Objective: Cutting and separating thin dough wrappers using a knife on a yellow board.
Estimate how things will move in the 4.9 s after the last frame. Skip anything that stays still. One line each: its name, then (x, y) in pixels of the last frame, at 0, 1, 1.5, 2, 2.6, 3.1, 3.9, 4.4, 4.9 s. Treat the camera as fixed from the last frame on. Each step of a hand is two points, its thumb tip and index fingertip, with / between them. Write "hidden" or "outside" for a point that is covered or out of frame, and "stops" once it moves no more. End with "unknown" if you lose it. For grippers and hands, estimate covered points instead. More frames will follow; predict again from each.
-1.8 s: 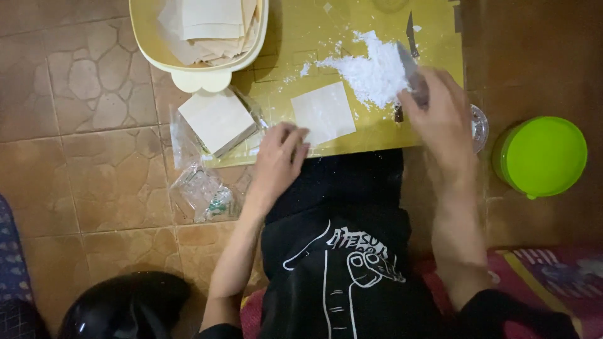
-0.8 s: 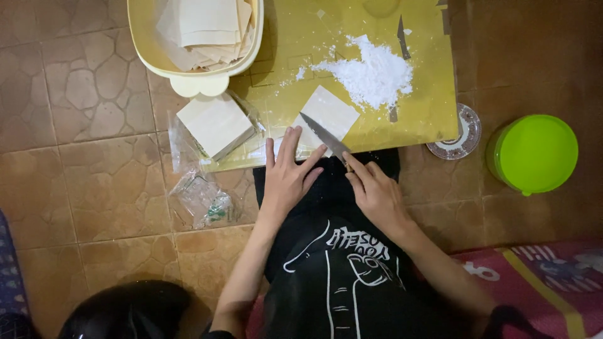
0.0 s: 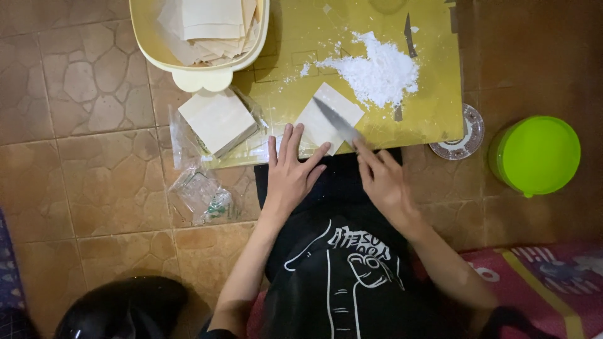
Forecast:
kitchen knife with wooden handle: (356, 140) (356, 135) (356, 134) (351, 133) (355, 124) (353, 132) (352, 150) (362, 139) (363, 133)
right hand: (361, 160)/(355, 140) (357, 154)/(352, 136) (358, 151)/(352, 133) (353, 151)/(347, 135) (360, 144)/(357, 124) (361, 150)/(352, 131) (363, 168)/(354, 151) (372, 160)/(363, 140) (372, 157)/(365, 137)

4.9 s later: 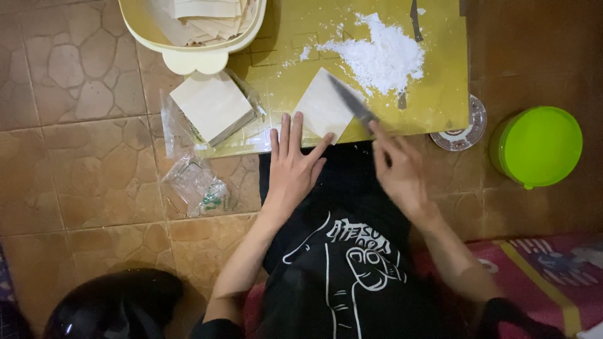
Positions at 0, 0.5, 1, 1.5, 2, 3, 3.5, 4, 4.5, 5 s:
kitchen knife with wooden handle: (368, 120) (345, 133) (339, 130) (342, 119) (346, 113) (347, 139) (366, 122) (369, 119) (386, 107) (362, 130)
right hand: (376, 146)/(369, 125) (353, 152)/(346, 134) (348, 149)/(339, 130) (347, 140)/(341, 123) (350, 133)/(344, 116) (359, 158)/(349, 138) (372, 146)/(368, 123) (374, 142)/(369, 120) (393, 132)/(388, 109) (372, 152)/(363, 134)

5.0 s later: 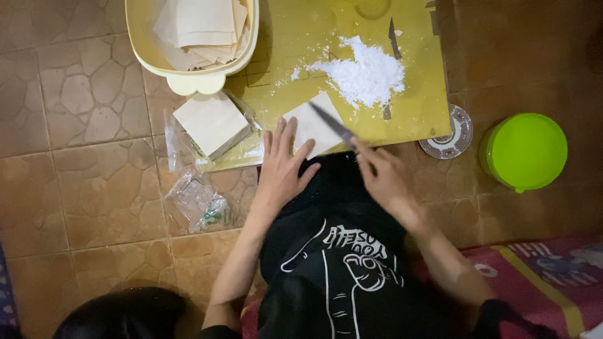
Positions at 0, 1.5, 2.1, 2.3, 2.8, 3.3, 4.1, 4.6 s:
kitchen knife with wooden handle: (351, 139) (382, 118) (347, 146) (347, 142) (349, 145) (349, 143) (362, 128) (383, 118)
left hand: (320, 164)/(312, 142) (323, 156)/(328, 141) (340, 163)/(326, 137) (341, 164)/(330, 139) (335, 167)/(329, 142) (333, 168)/(329, 142) (327, 149)/(327, 145) (304, 121)/(291, 95)
right hand: (361, 159)/(352, 143) (390, 143)/(383, 122) (358, 162)/(351, 149) (358, 162)/(349, 143) (358, 161)/(351, 146) (358, 161)/(352, 143) (369, 150)/(363, 129) (390, 144)/(384, 123)

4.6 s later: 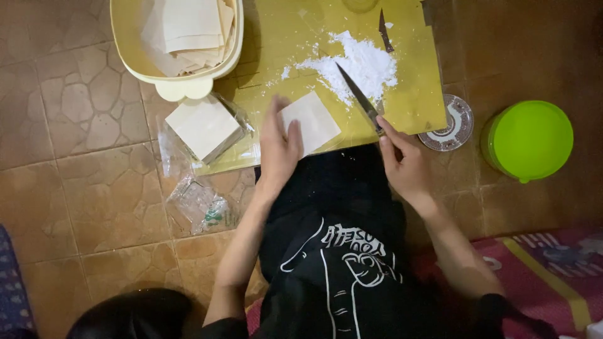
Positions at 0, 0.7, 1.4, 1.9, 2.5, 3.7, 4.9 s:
kitchen knife with wooden handle: (373, 116) (335, 138) (334, 136) (341, 130) (354, 124) (353, 124) (344, 133)
left hand: (294, 122)/(279, 96) (310, 161)/(305, 142) (310, 161)/(305, 141) (310, 162)/(305, 142) (320, 161)/(309, 137) (319, 162)/(310, 141) (321, 161)/(305, 140)
right hand: (381, 141)/(375, 121) (343, 159)/(336, 141) (340, 158)/(334, 142) (347, 153)/(342, 132) (362, 144)/(354, 124) (358, 145)/(354, 125) (351, 151)/(345, 133)

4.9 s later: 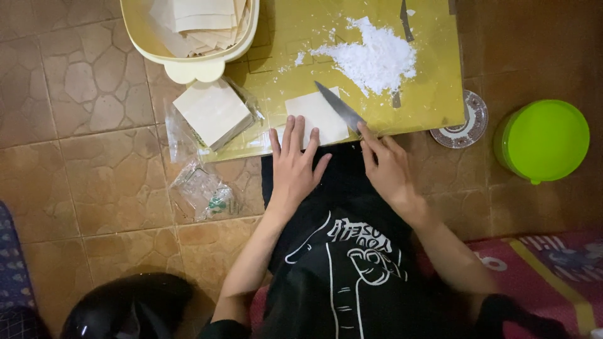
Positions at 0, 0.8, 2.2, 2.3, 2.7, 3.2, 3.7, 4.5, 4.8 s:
kitchen knife with wooden handle: (357, 125) (390, 102) (365, 117) (356, 124) (349, 130) (355, 123) (351, 118) (364, 116) (356, 141)
thin square dough wrapper: (317, 117) (320, 109) (321, 110) (319, 110) (319, 110) (321, 114) (329, 119) (334, 123) (328, 117)
left hand: (331, 153)/(317, 131) (299, 109)/(299, 105) (333, 147)/(326, 126) (334, 150)/(327, 131) (339, 157)/(331, 132) (344, 159)/(338, 132) (336, 151)/(331, 129) (338, 155)/(325, 128) (335, 163)/(328, 132)
right hand: (363, 145)/(358, 125) (397, 127)/(390, 105) (374, 141)/(367, 120) (366, 150)/(357, 131) (357, 153)/(352, 137) (360, 145)/(356, 124) (358, 139)/(353, 119) (370, 137)/(363, 114) (368, 160)/(357, 142)

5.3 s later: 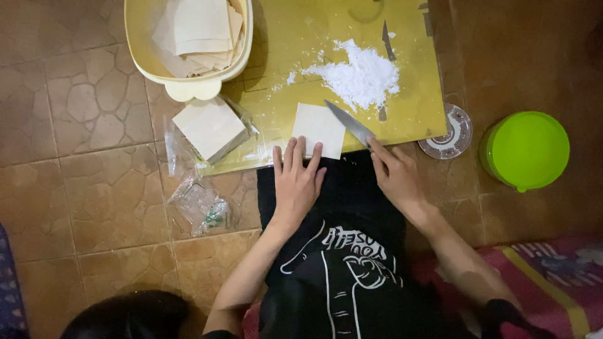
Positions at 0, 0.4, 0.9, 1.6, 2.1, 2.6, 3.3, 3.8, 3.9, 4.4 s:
kitchen knife with wooden handle: (368, 139) (374, 126) (386, 118) (378, 121) stops
thin square dough wrapper: (318, 131) (320, 134) (293, 133) (233, 90) (196, 22) (149, 45) stops
thin square dough wrapper: (209, 128) (209, 128) (209, 128) (209, 128) (209, 128) (209, 128) (209, 128) (209, 128) (202, 129) (196, 128)
left hand: (324, 169)/(320, 146) (321, 156)/(318, 153) (280, 134)/(280, 120) (206, 85)/(201, 68) unknown
right hand: (373, 156)/(366, 139) (376, 143)/(375, 129) (389, 130)/(390, 110) (243, 84)/(245, 64) (212, 10)/(215, 2) (179, 62)/(184, 66) (211, 120)/(223, 114) (211, 118)/(214, 113) (207, 122)/(208, 118) (202, 126)/(198, 124)

